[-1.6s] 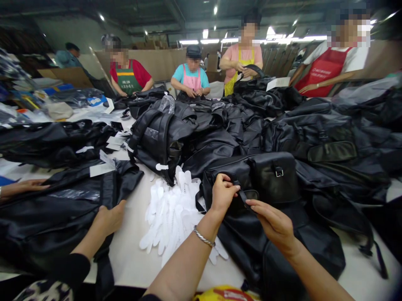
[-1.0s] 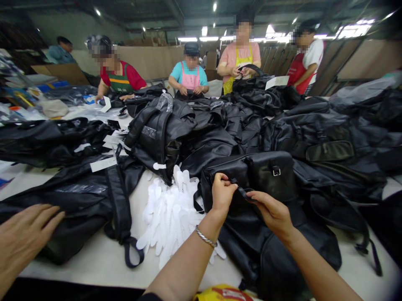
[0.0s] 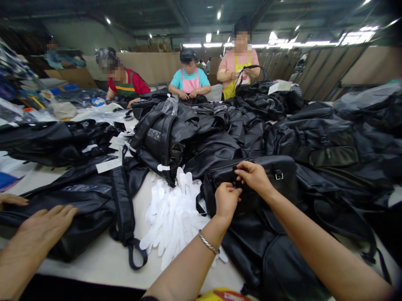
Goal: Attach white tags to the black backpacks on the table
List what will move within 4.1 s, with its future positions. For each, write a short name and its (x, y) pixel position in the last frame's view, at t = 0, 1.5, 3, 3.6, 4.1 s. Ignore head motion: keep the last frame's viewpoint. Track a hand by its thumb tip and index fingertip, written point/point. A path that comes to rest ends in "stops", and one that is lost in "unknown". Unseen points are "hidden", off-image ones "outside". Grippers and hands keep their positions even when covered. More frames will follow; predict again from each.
black leather backpack: (270, 221) (268, 223) (265, 224) (266, 220) (280, 230)
left hand: (241, 190)/(235, 187) (237, 194)/(239, 192) (238, 190)/(237, 189) (284, 233)/(288, 224) (291, 229)/(289, 228)
right hand: (235, 171)/(237, 171) (239, 186)/(243, 187) (232, 168)/(233, 169) (306, 231)/(304, 221) (330, 245)/(316, 240)

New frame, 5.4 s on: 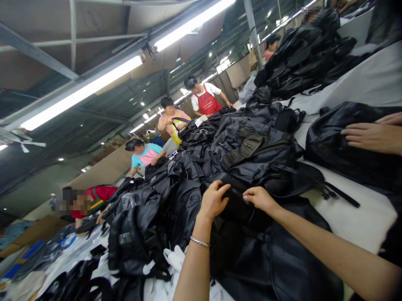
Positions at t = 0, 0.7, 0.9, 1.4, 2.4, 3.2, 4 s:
black leather backpack: (261, 238) (253, 229) (252, 230) (252, 230) (255, 235) (251, 237) (248, 237)
left hand: (225, 196)/(229, 186) (223, 195)/(224, 186) (223, 195)/(223, 184) (224, 195)/(222, 183) (225, 190)/(229, 190) (229, 194)/(231, 196) (230, 195)/(231, 197)
right hand: (244, 198)/(242, 199) (235, 196)/(233, 196) (235, 197)/(233, 197) (234, 196)/(233, 196) (220, 190)/(224, 191) (230, 192)/(230, 191) (243, 204)/(235, 203)

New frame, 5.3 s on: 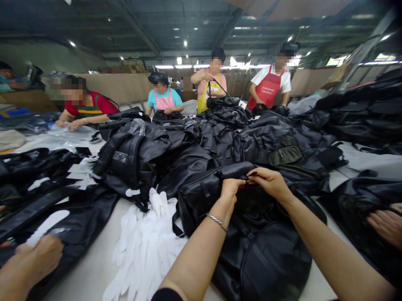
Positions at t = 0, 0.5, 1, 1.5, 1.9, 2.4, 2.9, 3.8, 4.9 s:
black leather backpack: (246, 226) (244, 221) (245, 223) (246, 225) (246, 225) (245, 224) (246, 224) (243, 219) (248, 234)
left hand: (246, 182)/(246, 182) (248, 184)/(246, 185) (248, 182)/(248, 183) (248, 185)/(248, 184) (246, 187)/(248, 185) (245, 186)/(247, 184) (245, 185)/(247, 184) (225, 175)/(221, 166) outside/(242, 281)
right hand: (251, 177)/(248, 177) (240, 168)/(242, 171) (247, 168)/(247, 172) (249, 184)/(253, 188) (247, 190)/(254, 191) (246, 178)/(248, 182) (244, 177)/(245, 176) (249, 178)/(250, 167) unknown

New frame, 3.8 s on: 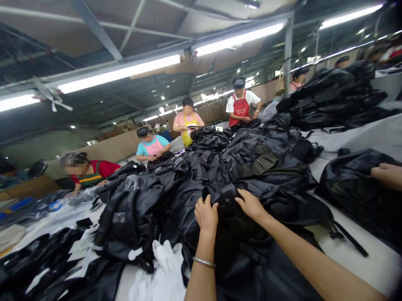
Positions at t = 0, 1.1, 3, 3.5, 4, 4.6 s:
black leather backpack: (245, 244) (255, 260) (254, 282) (250, 282) (245, 281) (252, 257)
left hand: (215, 204)/(210, 196) outside (195, 299)/(203, 289) unknown

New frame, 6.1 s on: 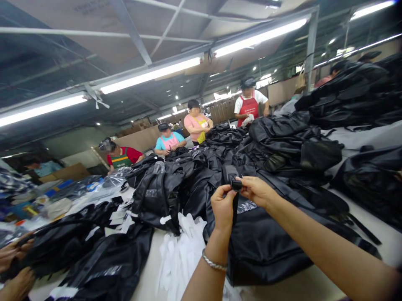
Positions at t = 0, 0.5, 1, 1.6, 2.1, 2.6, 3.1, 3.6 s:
black leather backpack: (267, 224) (269, 222) (269, 221) (268, 222) (267, 221) (269, 221) (271, 217) (266, 223)
left hand: (234, 191)/(233, 189) (235, 188)/(233, 187) (235, 187)/(235, 188) (236, 186)/(232, 184) (237, 215)/(238, 217) (225, 214)/(240, 217) (237, 216)/(256, 224) (241, 220)/(250, 217)
right hand: (235, 178)/(241, 183) (236, 164)/(242, 166) (238, 164)/(245, 168) (238, 164)/(239, 169) (238, 164)/(240, 167) (245, 203)/(241, 205) (267, 269)/(267, 279) (255, 256)/(253, 257)

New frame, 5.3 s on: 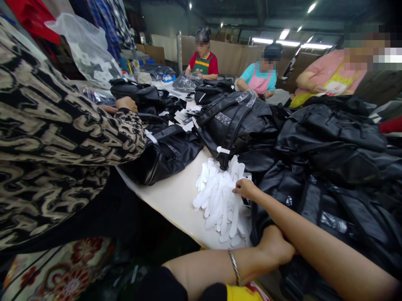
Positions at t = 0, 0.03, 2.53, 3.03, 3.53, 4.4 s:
black leather backpack: (323, 230) (324, 230) hidden (385, 268) (372, 262) (361, 255)
white paper tag strip: hidden hidden (300, 223) (342, 277) (315, 248) (281, 214)
right hand: (233, 191)/(236, 193) (235, 189)/(237, 192) (319, 237)/(316, 233) (333, 263)/(327, 263) unknown

